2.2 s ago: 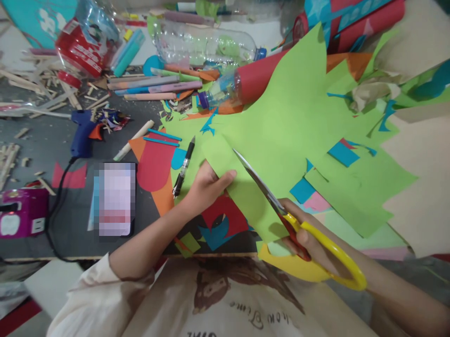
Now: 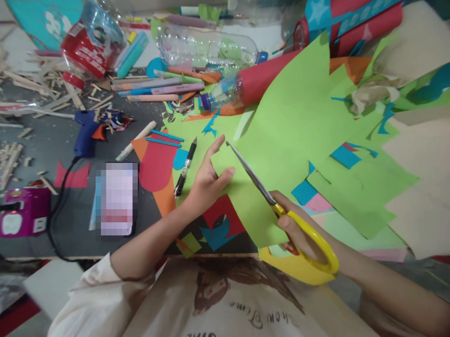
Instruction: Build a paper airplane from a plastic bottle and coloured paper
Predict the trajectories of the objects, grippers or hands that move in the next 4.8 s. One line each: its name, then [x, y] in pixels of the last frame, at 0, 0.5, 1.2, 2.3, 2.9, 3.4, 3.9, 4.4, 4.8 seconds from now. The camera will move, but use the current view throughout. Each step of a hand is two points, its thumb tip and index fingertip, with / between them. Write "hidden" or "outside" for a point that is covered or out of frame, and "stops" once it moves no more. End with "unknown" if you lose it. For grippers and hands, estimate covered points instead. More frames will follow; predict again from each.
scissors with yellow and red handles: [278, 210] [322, 192] [334, 166] stops
large light green paper sheet: [292, 131] [309, 117] stops
light green paper strip: hidden [220, 165] [230, 167] [269, 151] [286, 152] [268, 135] [268, 141] [269, 156] [269, 158]
left hand: [240, 166]/[229, 141] [220, 153]/[206, 132] [241, 165]/[223, 158] [233, 158]/[232, 152] [248, 180]/[246, 170] [238, 169]/[229, 160] [241, 167]/[234, 158] [233, 165]/[238, 156] [232, 164]/[239, 157]
right hand: [268, 216]/[263, 216] [309, 200]/[309, 192] [334, 174]/[334, 165] [248, 158]/[255, 177] unknown

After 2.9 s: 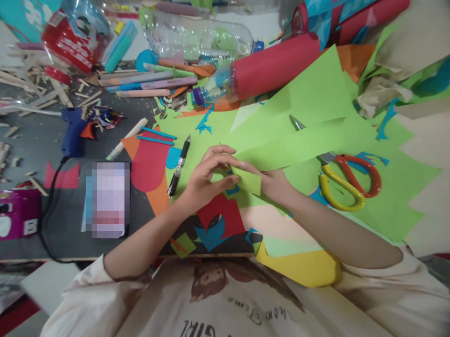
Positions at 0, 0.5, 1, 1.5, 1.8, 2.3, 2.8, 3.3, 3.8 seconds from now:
light green paper strip: [281, 150] [263, 133] [263, 139] [264, 154] [264, 157] [265, 158] [267, 158] [267, 157] [270, 160]
left hand: [241, 180]/[240, 169] [232, 168]/[223, 158] [235, 167]/[229, 156] [227, 164]/[233, 155] [226, 163]/[234, 155] [225, 161]/[231, 152] [226, 161]/[230, 152] [228, 166]/[228, 154] [230, 168]/[231, 157]

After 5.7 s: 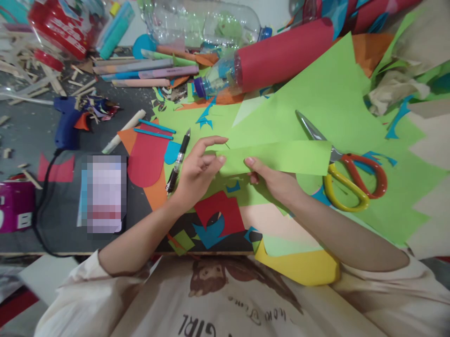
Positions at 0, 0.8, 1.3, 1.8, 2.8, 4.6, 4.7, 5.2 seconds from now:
scissors with yellow and red handles: [340, 163] [340, 163] [340, 163] [340, 163] [340, 163] [334, 184] [328, 185] [308, 184]
light green paper strip: [274, 157] [280, 155] [280, 156] [282, 153] [273, 132] [237, 133] [239, 137] [242, 149]
left hand: [231, 157]/[228, 146] [222, 157]/[227, 157] [224, 160]/[231, 149] [226, 162]/[234, 154] [240, 176]/[243, 184] [229, 172]/[241, 151] [229, 174]/[244, 155] [232, 179]/[247, 161]
right hand: [241, 157]/[251, 182] [247, 149]/[253, 179] [246, 150]/[255, 180] [250, 150]/[251, 175] [261, 138]/[268, 154] [325, 197]/[325, 180] [320, 202]/[318, 183] [302, 201]/[297, 180]

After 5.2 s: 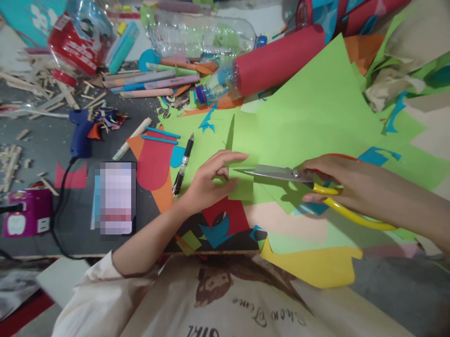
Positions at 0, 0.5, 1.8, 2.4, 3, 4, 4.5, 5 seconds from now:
scissors with yellow and red handles: [309, 181] [310, 181] [305, 182] [308, 180] [332, 158] [364, 150] stops
light green paper strip: [244, 150] [245, 148] [245, 149] [235, 139] [231, 137] [224, 139] [212, 132] [225, 143]
plastic bottle wrapped in red paper: [265, 65] [265, 65] [265, 65] [265, 65] [265, 65] [273, 64] [282, 93] [291, 123]
left hand: [235, 179]/[249, 161] [236, 179]/[250, 160] [236, 180]/[252, 163] [240, 177]/[248, 159] [222, 162]/[220, 158] [211, 159]/[212, 140] [206, 155]/[203, 135] [217, 161]/[225, 141]
right hand: [305, 197]/[299, 178] [304, 196]/[298, 180] [296, 199]/[292, 183] [305, 193]/[299, 177] [346, 162]/[341, 145] [245, 99]/[253, 41] unknown

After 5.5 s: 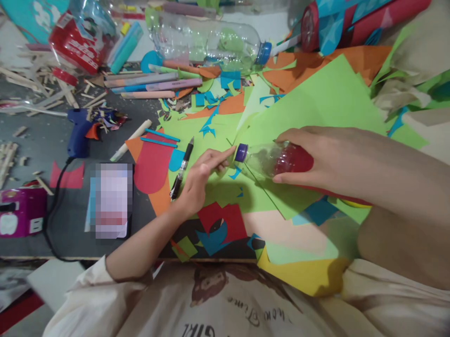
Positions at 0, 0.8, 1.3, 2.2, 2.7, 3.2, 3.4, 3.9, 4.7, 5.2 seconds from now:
light green paper strip: [236, 150] [231, 170] [224, 172] [221, 176] [222, 175] [226, 170] [226, 169] [227, 163] stops
plastic bottle wrapped in red paper: [301, 161] [299, 170] [290, 170] [276, 171] [276, 170] [279, 167] [278, 166] [277, 161] stops
left hand: [207, 165]/[238, 152] [238, 187]/[240, 157] [238, 185]/[238, 157] [237, 178]/[230, 154] [239, 179]/[230, 155] [230, 171]/[227, 149] [225, 165]/[219, 148] [218, 156]/[217, 151] [210, 156]/[216, 159] [212, 157]/[215, 155]
right hand: [274, 174]/[279, 151] [271, 187]/[268, 162] [265, 187]/[267, 164] [248, 186]/[247, 155] [247, 181]/[249, 163] [247, 179]/[250, 159] [247, 176]/[251, 157] [243, 171]/[250, 147] stops

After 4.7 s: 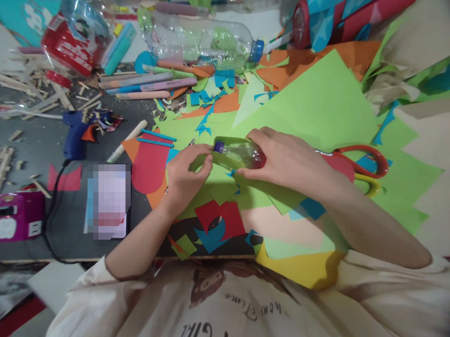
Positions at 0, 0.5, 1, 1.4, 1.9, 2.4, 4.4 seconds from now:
plastic bottle wrapped in red paper: [271, 157] [272, 156] [275, 155] [274, 156] [274, 159] [273, 167] [276, 164]
left hand: [206, 155]/[213, 158] [208, 156]/[211, 153] [212, 157]/[215, 157] [209, 157]/[213, 162] [207, 160]/[209, 170] [213, 150]/[213, 153] [200, 143]/[214, 145]
right hand: [240, 170]/[245, 146] [240, 168]/[247, 146] [241, 169]/[251, 152] [240, 170]/[250, 152] [239, 173]/[244, 151] [240, 182]/[246, 163] [240, 179]/[244, 151]

